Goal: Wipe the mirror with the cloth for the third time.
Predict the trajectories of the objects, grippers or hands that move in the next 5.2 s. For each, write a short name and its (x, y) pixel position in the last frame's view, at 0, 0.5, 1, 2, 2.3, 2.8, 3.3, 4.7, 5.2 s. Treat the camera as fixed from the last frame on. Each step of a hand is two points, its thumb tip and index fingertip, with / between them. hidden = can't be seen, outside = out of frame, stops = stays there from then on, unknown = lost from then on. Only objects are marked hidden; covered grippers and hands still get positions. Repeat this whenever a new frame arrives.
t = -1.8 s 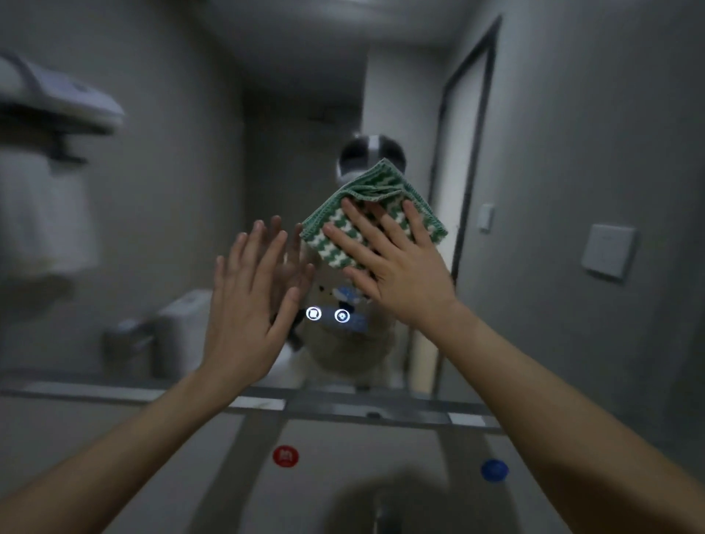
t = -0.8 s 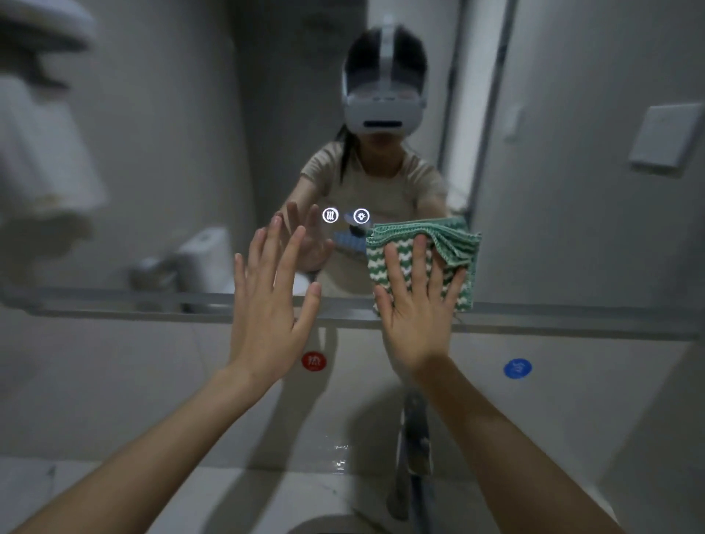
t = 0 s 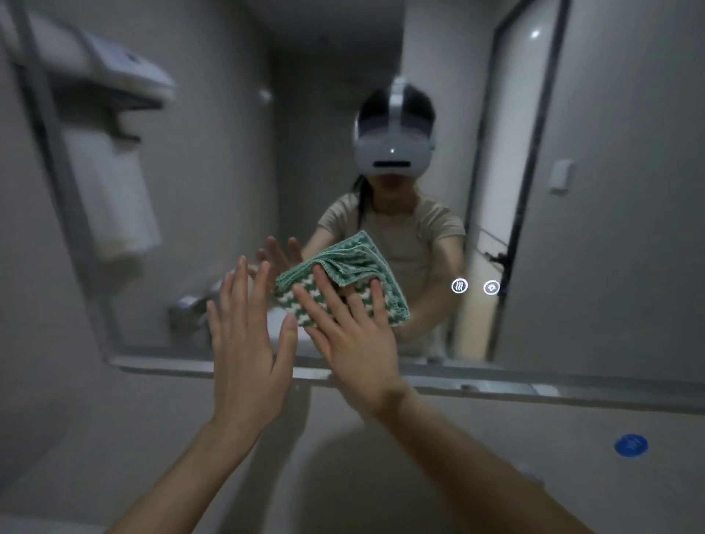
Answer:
green and white zigzag cloth: (344, 286) (366, 130) (471, 180) outside outside outside (699, 231) outside outside
left hand: (290, 311)/(264, 259) (284, 254)/(254, 203) (378, 288)/(353, 232) outside outside outside (684, 209)/(674, 140) outside outside
right hand: (311, 319)/(305, 276) (333, 179)/(319, 127) (438, 225)/(424, 182) outside outside outside (649, 269)/(647, 218) outside outside

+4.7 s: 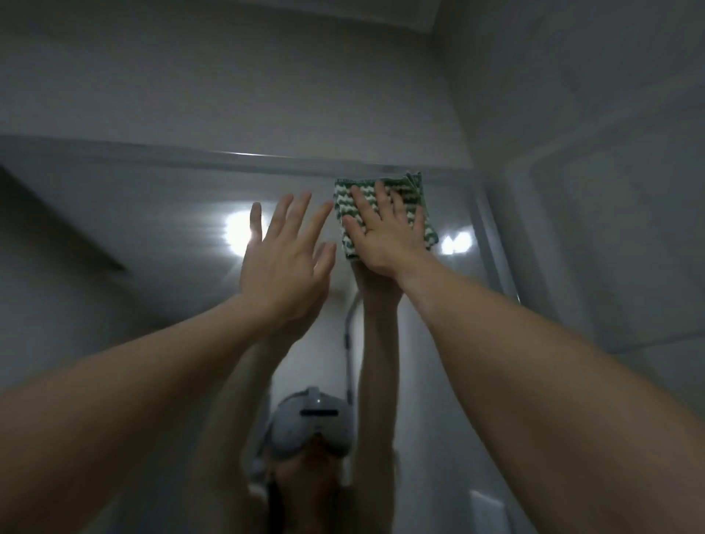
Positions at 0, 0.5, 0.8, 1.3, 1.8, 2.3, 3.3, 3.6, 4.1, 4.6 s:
green and white zigzag cloth: (383, 216) (293, 242) (128, 291) outside outside (166, 252) (102, 195) outside outside outside
left hand: (331, 241)/(326, 197) (170, 267)/(166, 229) outside outside outside outside outside outside outside unknown
right hand: (348, 215)/(357, 184) (249, 247)/(261, 207) (59, 314)/(73, 259) outside outside (120, 253)/(140, 211) (42, 190)/(80, 156) outside outside outside

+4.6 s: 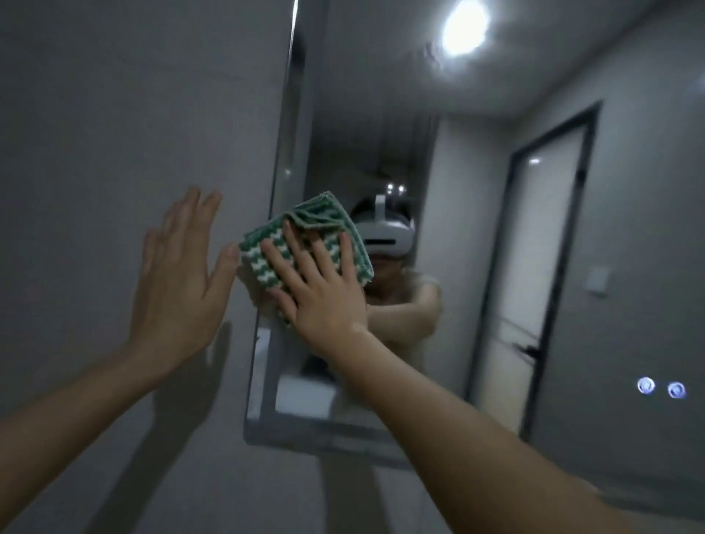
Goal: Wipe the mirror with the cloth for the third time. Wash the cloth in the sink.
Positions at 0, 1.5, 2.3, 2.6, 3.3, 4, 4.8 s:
green and white zigzag cloth: (308, 251) outside outside outside hidden hidden hidden
left hand: (231, 243)/(214, 191) outside unknown
right hand: (275, 284)/(267, 240) outside outside outside unknown

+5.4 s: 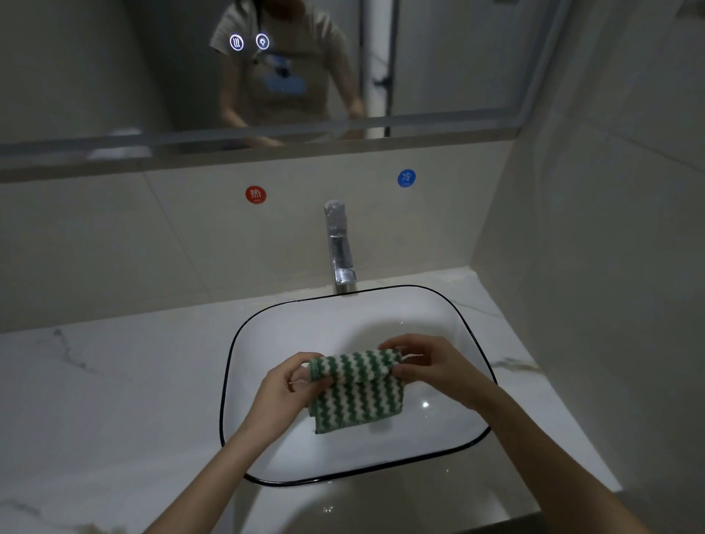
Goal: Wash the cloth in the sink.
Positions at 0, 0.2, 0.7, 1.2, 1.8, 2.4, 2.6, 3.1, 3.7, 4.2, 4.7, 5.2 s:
green and white zigzag cloth: (356, 389) (359, 381) (351, 385) (346, 390) (350, 401) (359, 382) (344, 374) (345, 394) (344, 397) (350, 374) (352, 363) (350, 369)
left hand: (330, 378)/(331, 367) (329, 383)/(332, 365) (332, 382)/(336, 372) (332, 393)/(328, 368) (340, 402)/(330, 390) (360, 419)/(357, 400) (353, 406)/(348, 394) (358, 419)/(359, 405) (336, 412)/(334, 397) (342, 394)/(344, 360) (343, 386)/(346, 345) (364, 390)/(369, 374)
right hand: (393, 370)/(381, 350) (392, 367)/(382, 349) (387, 373)/(376, 355) (366, 375)/(359, 373) (372, 401)/(361, 380) (379, 390)/(363, 351) (376, 400)/(347, 343) (359, 370)/(339, 352) (371, 411)/(358, 384) (356, 371)/(358, 353) (365, 371)/(360, 344) (352, 347)/(343, 341)

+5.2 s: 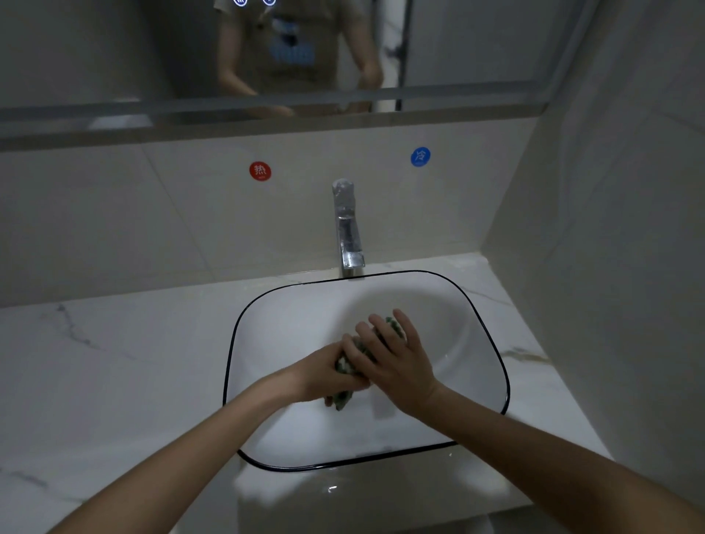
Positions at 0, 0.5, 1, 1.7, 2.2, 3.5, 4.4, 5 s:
green and white zigzag cloth: (357, 358) (348, 354) (351, 342) (347, 343) (349, 354) (351, 331) (365, 350) (354, 313)
left hand: (371, 381)/(377, 364) (349, 358)/(347, 335) (351, 359)/(349, 323) (353, 366)/(354, 372) (349, 360)/(344, 352) (339, 339)/(339, 317) (372, 393)/(356, 378) (353, 307)/(348, 299)
right hand: (359, 335)/(350, 330) (374, 355)/(361, 336) (375, 366)/(367, 327) (342, 338)/(334, 323) (385, 361)/(365, 339) (357, 340)/(358, 322) (363, 316)/(354, 322) (380, 339)/(371, 314)

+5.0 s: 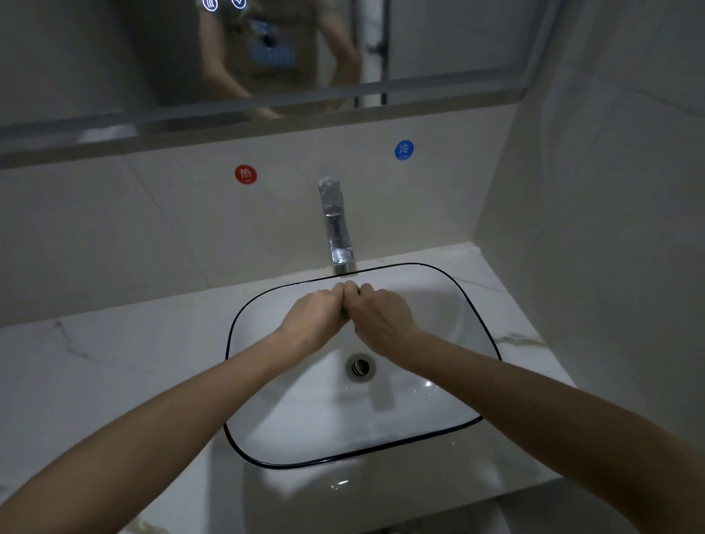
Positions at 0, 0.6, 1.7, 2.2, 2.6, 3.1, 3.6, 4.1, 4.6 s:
green and white zigzag cloth: (346, 308) (342, 308) (353, 328) (343, 289) (334, 296) (337, 322) (343, 298) (345, 340) (338, 258)
left hand: (344, 302)/(339, 294) (336, 302)/(335, 294) (360, 343)/(366, 326) (341, 279)/(341, 266) (330, 287)/(329, 282) (334, 291)/(332, 289) (341, 313)/(343, 324) (367, 366)/(344, 346) (337, 255)/(327, 240)
right hand: (373, 332)/(362, 308) (346, 314)/(344, 313) (359, 298)/(352, 297) (366, 287)/(358, 276) (335, 310)/(325, 312) (315, 329)/(319, 321) (333, 312)/(315, 290) (353, 292)/(355, 303) (347, 251)/(348, 247)

